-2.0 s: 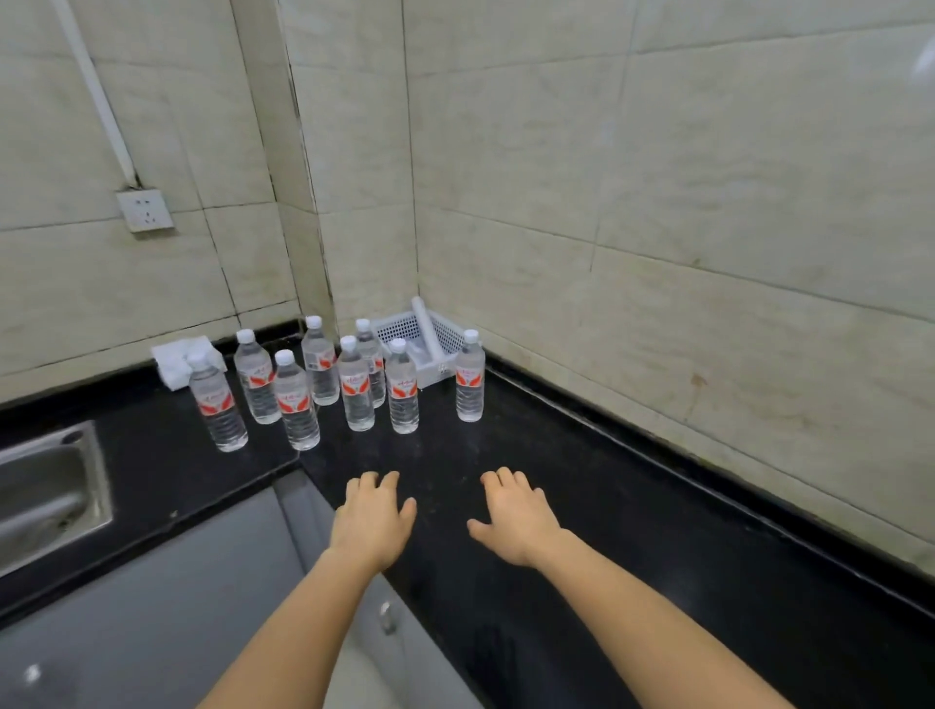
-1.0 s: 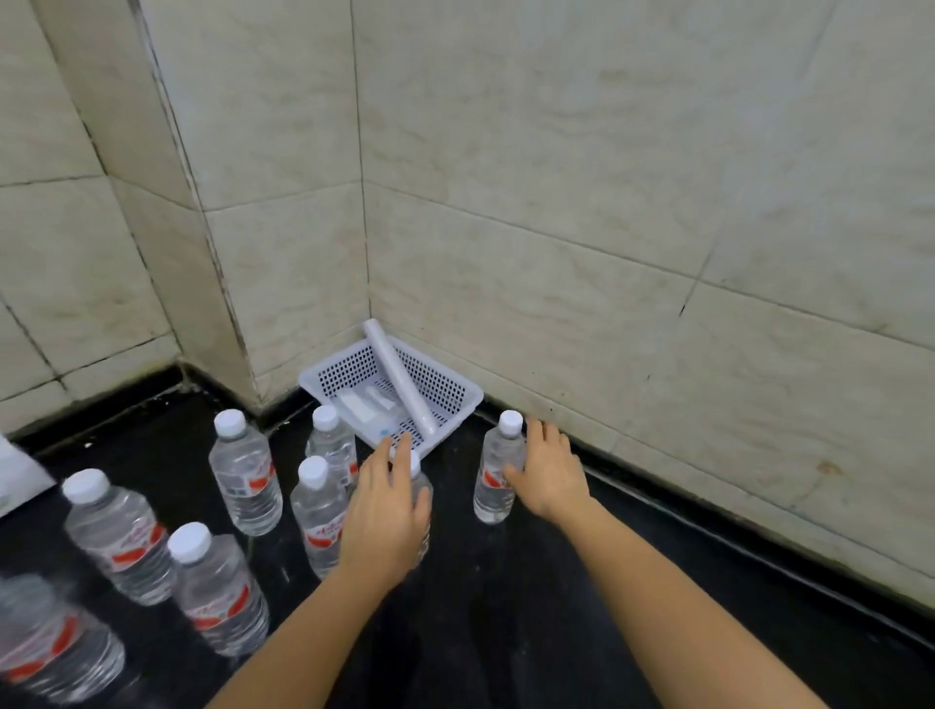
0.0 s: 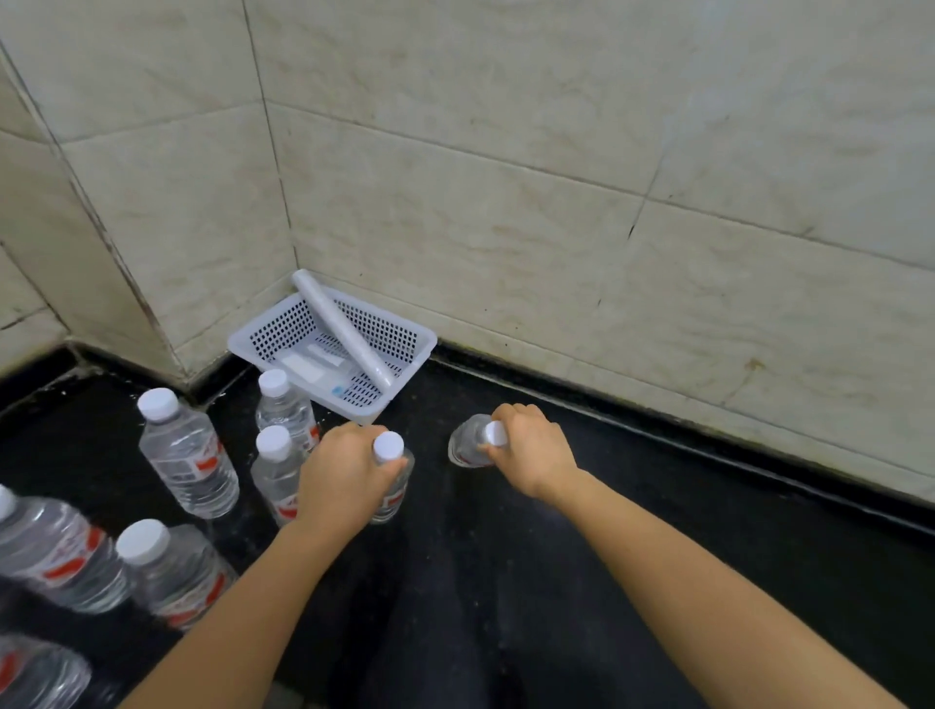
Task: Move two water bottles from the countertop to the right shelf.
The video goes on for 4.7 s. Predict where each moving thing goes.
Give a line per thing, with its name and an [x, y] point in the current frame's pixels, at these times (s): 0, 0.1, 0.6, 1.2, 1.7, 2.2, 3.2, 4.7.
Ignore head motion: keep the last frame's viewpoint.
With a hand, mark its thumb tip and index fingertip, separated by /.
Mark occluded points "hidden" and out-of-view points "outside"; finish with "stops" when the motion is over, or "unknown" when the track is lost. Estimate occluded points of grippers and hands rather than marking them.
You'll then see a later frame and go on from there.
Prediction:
clear water bottle with white cap: [475, 441] [489, 460] [695, 654] outside hidden hidden outside hidden
clear water bottle with white cap: [389, 479] [398, 481] [590, 626] outside outside hidden outside outside
left hand: [399, 452]/[387, 451] [411, 458]/[396, 459] [643, 613]/[642, 592] outside unknown
right hand: [488, 437]/[496, 424] [506, 444]/[517, 432] [753, 639]/[760, 629] outside unknown

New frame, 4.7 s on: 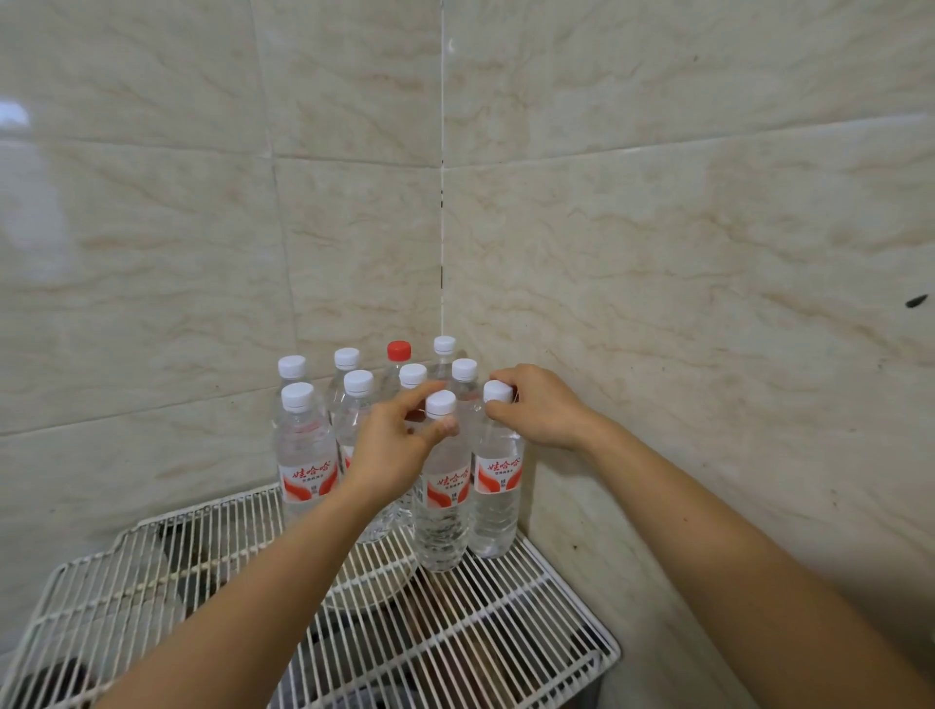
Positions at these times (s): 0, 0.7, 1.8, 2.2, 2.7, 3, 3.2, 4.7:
left hand: [456, 418]/[445, 378] [360, 460]/[355, 424] unknown
right hand: [492, 408]/[509, 413] [429, 406]/[431, 375] unknown

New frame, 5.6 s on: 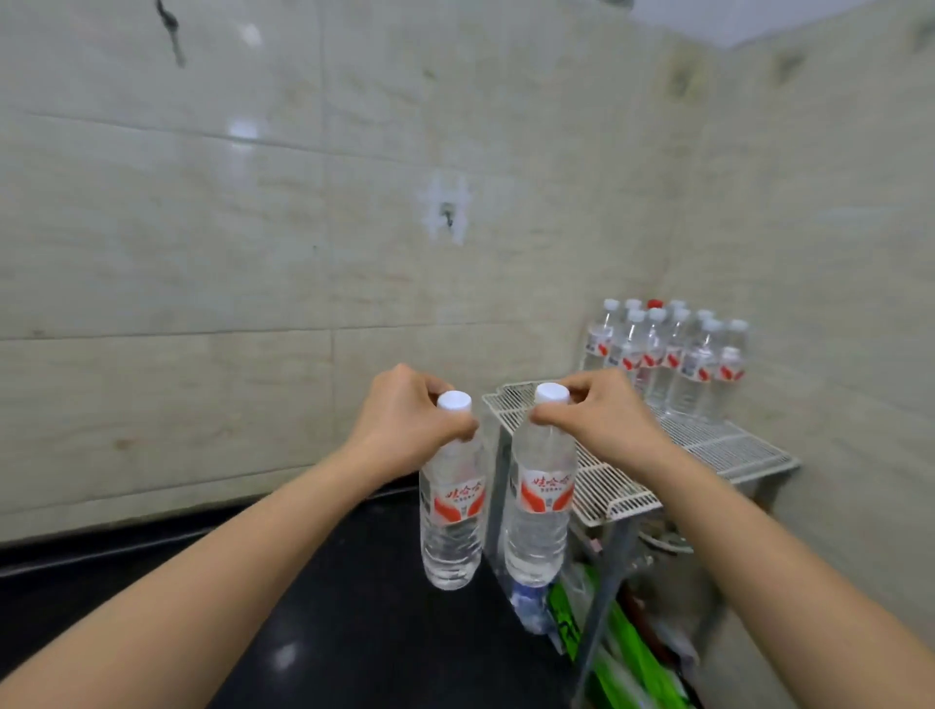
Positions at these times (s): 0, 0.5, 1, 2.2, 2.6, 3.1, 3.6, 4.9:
clear water bottle with white cap: [542, 488] [687, 382] [712, 367] [696, 358] [696, 359] [697, 357] [697, 357] hidden
clear water bottle with white cap: [453, 494] [622, 379] [661, 376] [657, 370] [656, 371] [656, 372] [656, 372] hidden
left hand: [470, 426]/[449, 433] [647, 324]/[619, 330] [681, 330]/[663, 336] [671, 331]/[664, 331] [674, 332]/[661, 333] [675, 332]/[657, 305] [605, 344]/[586, 327] unknown
right hand: [528, 413]/[543, 421] [677, 331]/[702, 337] [701, 329]/[732, 326] [680, 331]/[704, 324] [679, 333]/[697, 331] [681, 329]/[675, 316] [636, 342]/[621, 337] outside

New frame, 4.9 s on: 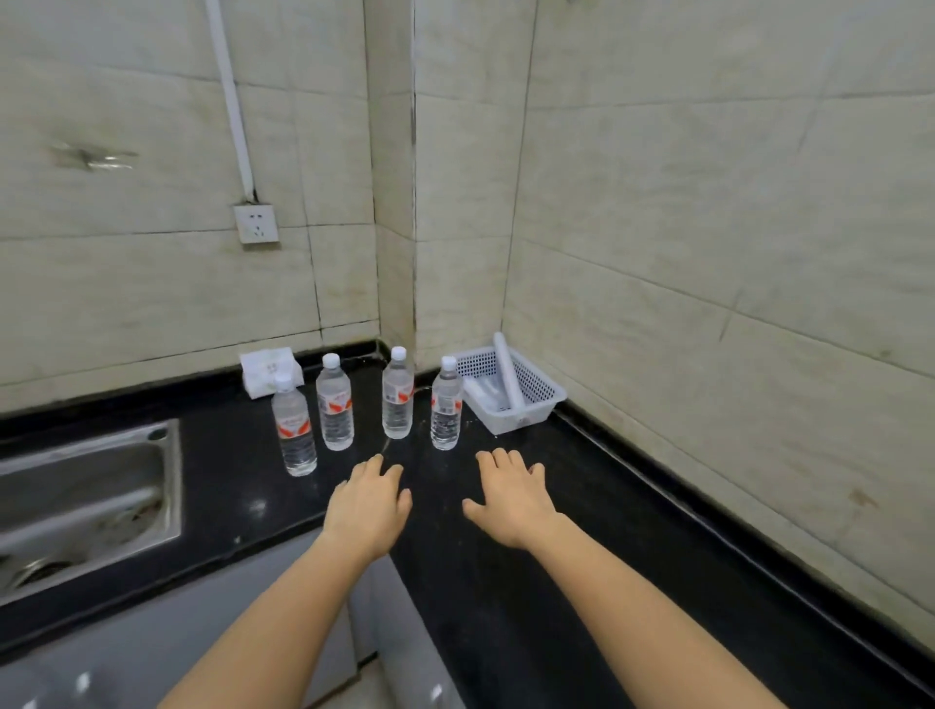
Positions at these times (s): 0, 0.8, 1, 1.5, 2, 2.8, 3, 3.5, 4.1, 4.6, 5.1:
clear water bottle with white cap: [446, 403] [446, 403] [446, 403] [441, 408] [465, 454] outside hidden hidden hidden hidden hidden
clear water bottle with white cap: [397, 393] [397, 393] [397, 393] [399, 401] [407, 429] outside outside hidden hidden hidden hidden
left hand: [408, 485]/[398, 462] [388, 369]/[386, 352] [400, 358]/[401, 333] [399, 365]/[404, 357] [417, 388]/[411, 386] outside unknown
right hand: [464, 496]/[479, 453] [430, 380]/[450, 359] [435, 368]/[454, 348] [433, 374]/[446, 370] [459, 409]/[475, 415] outside unknown

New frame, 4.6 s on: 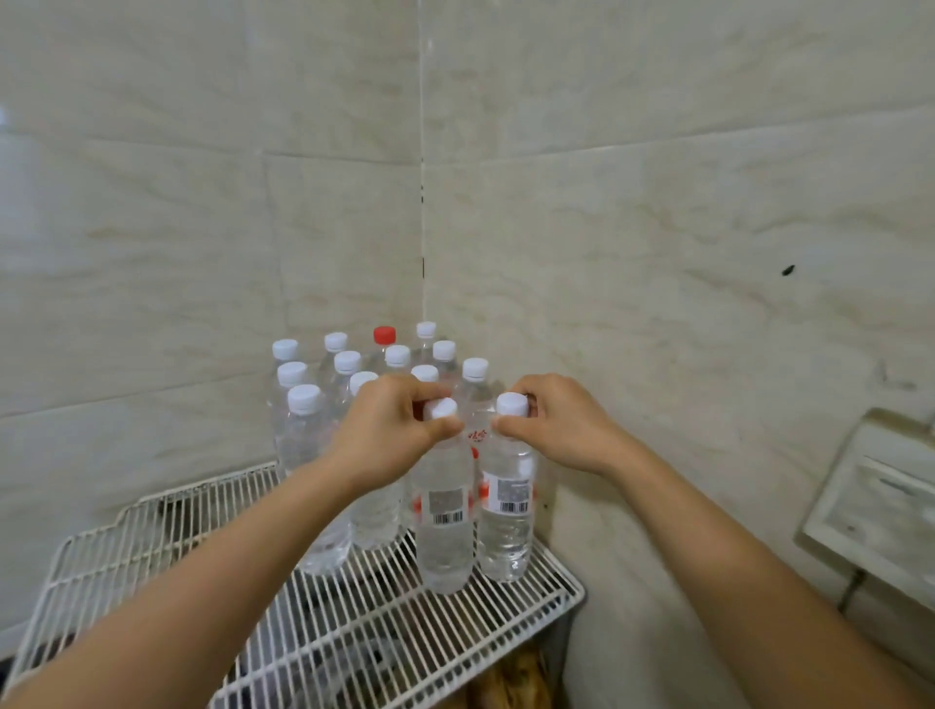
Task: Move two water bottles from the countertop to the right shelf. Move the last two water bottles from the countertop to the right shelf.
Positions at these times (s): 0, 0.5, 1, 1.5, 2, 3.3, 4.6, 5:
left hand: [462, 414]/[452, 421] [468, 409]/[469, 389] [466, 412]/[453, 414] [463, 414]/[450, 413] [469, 414]/[457, 381] unknown
right hand: [492, 422]/[518, 423] [502, 411]/[540, 414] [494, 403]/[529, 412] [487, 397]/[522, 412] [492, 407]/[510, 396] unknown

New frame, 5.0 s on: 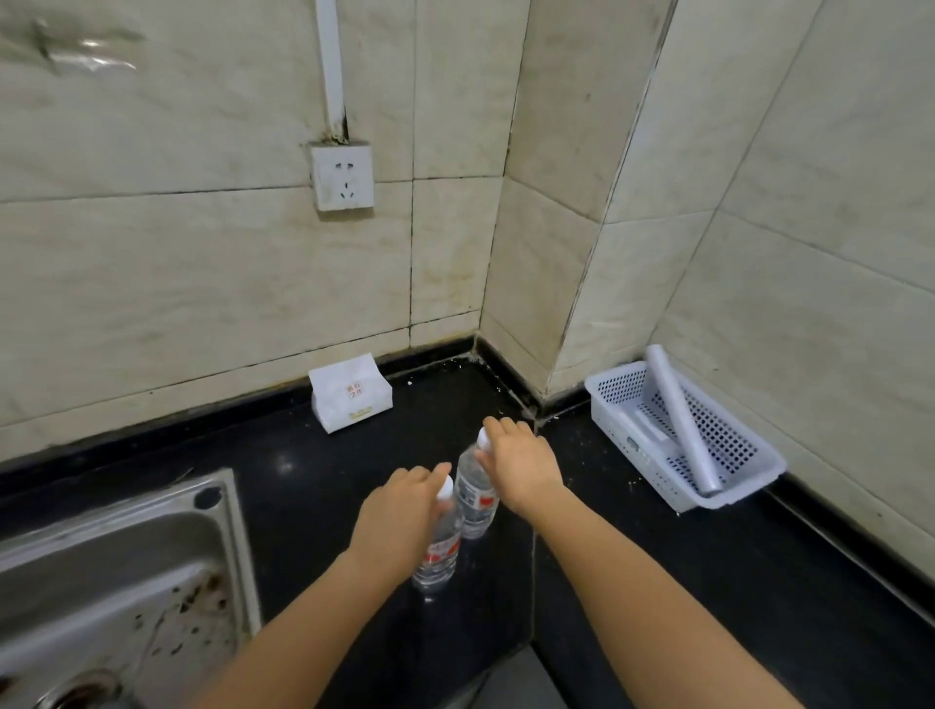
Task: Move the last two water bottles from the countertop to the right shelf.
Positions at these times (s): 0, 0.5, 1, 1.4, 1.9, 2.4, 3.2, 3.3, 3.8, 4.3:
clear water bottle with white cap: [476, 488] [519, 529] outside hidden hidden hidden hidden hidden hidden hidden
clear water bottle with white cap: [438, 538] [458, 555] outside hidden hidden hidden hidden hidden hidden hidden
left hand: [443, 492]/[451, 441] [485, 524]/[473, 532] outside unknown
right hand: [487, 457]/[487, 413] [534, 529]/[541, 509] outside unknown

